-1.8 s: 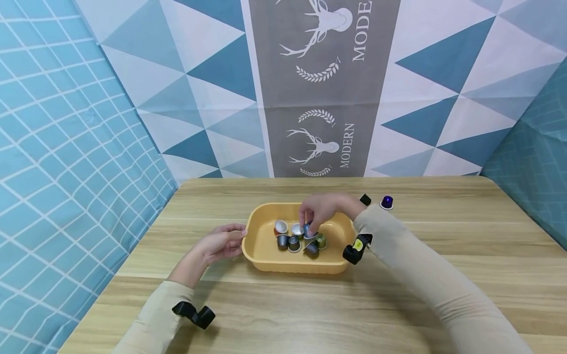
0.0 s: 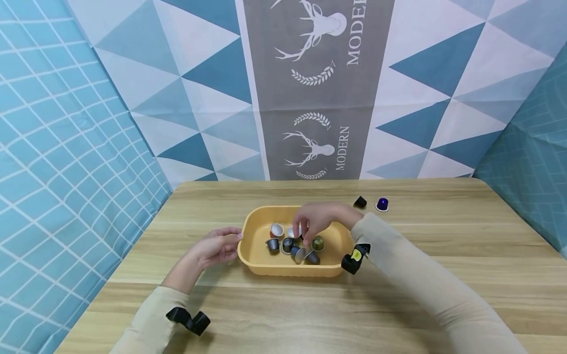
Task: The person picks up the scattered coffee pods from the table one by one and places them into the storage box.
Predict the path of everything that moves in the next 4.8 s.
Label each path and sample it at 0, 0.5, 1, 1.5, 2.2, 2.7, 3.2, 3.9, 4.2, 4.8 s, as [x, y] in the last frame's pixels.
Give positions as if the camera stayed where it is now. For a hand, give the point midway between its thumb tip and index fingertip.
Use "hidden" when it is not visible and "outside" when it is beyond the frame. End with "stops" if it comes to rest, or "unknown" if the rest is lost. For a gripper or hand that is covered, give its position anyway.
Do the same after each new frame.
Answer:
right hand: [297, 242] [306, 229] [322, 219] [342, 207] [359, 200] [368, 198] [372, 200] [375, 203] stops

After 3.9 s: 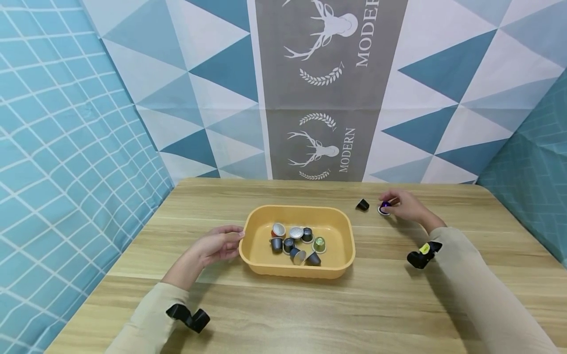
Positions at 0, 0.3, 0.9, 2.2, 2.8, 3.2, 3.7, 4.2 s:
shiny purple coffee pod: [384, 207] [385, 207] [385, 208] [385, 212] [383, 215] [383, 216] [379, 217] [372, 219]
right hand: [378, 206] [378, 206] [379, 207] [380, 212] [379, 215] [377, 216] [374, 216] [368, 218]

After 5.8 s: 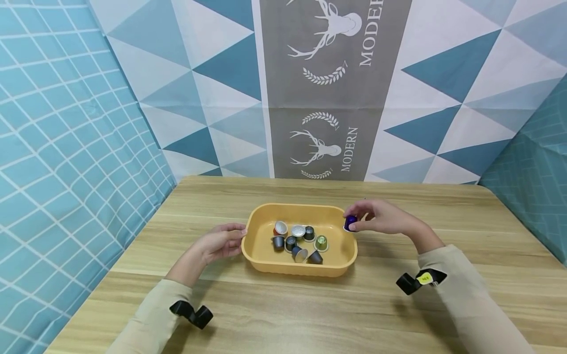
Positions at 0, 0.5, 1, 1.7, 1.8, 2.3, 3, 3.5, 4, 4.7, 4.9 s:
shiny purple coffee pod: [351, 222] [341, 220] [329, 218] [317, 217] [315, 218] [310, 228] [308, 239] [307, 239] [308, 247] stops
right hand: [343, 224] [333, 221] [322, 220] [310, 221] [308, 222] [303, 231] [301, 243] [300, 243] [301, 240] [309, 233] [315, 228]

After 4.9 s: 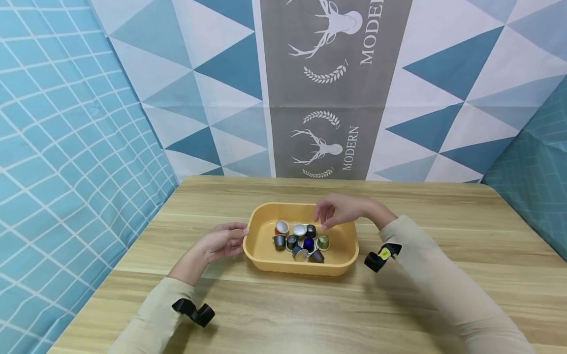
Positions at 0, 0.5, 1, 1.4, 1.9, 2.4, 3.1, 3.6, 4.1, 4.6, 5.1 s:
right hand: [316, 227] [332, 213] [344, 213] [354, 213] [363, 208] [364, 204] [363, 200] [360, 202] stops

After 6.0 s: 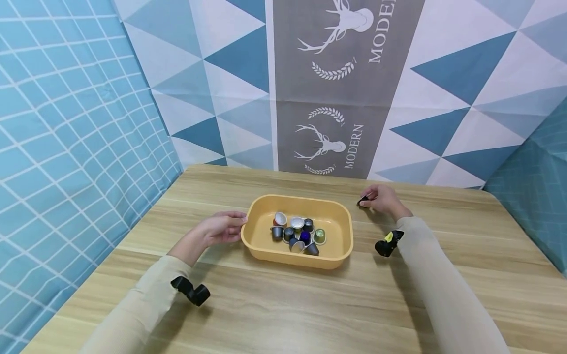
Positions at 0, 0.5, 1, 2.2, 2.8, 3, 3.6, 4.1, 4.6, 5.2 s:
black coffee pod: [362, 201] [362, 200] [362, 201] [363, 203] [365, 205] [366, 207] [368, 211] [366, 213] [360, 207] [345, 206]
right hand: [358, 201] [358, 202] [358, 201] [359, 203] [361, 204] [362, 206] [364, 211] [362, 213] [355, 206] [340, 205]

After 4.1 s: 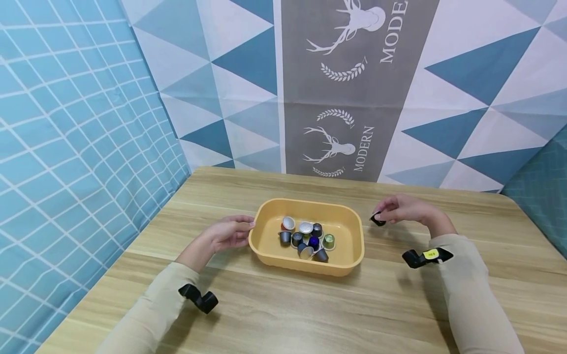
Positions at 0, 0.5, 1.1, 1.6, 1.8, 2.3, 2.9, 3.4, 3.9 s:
black coffee pod: [377, 218] [371, 212] [356, 210] [343, 208] [338, 207] [324, 206] [311, 214] [301, 224] [297, 242]
right hand: [373, 218] [366, 211] [350, 209] [336, 207] [331, 207] [317, 208] [303, 215] [293, 226] [288, 239]

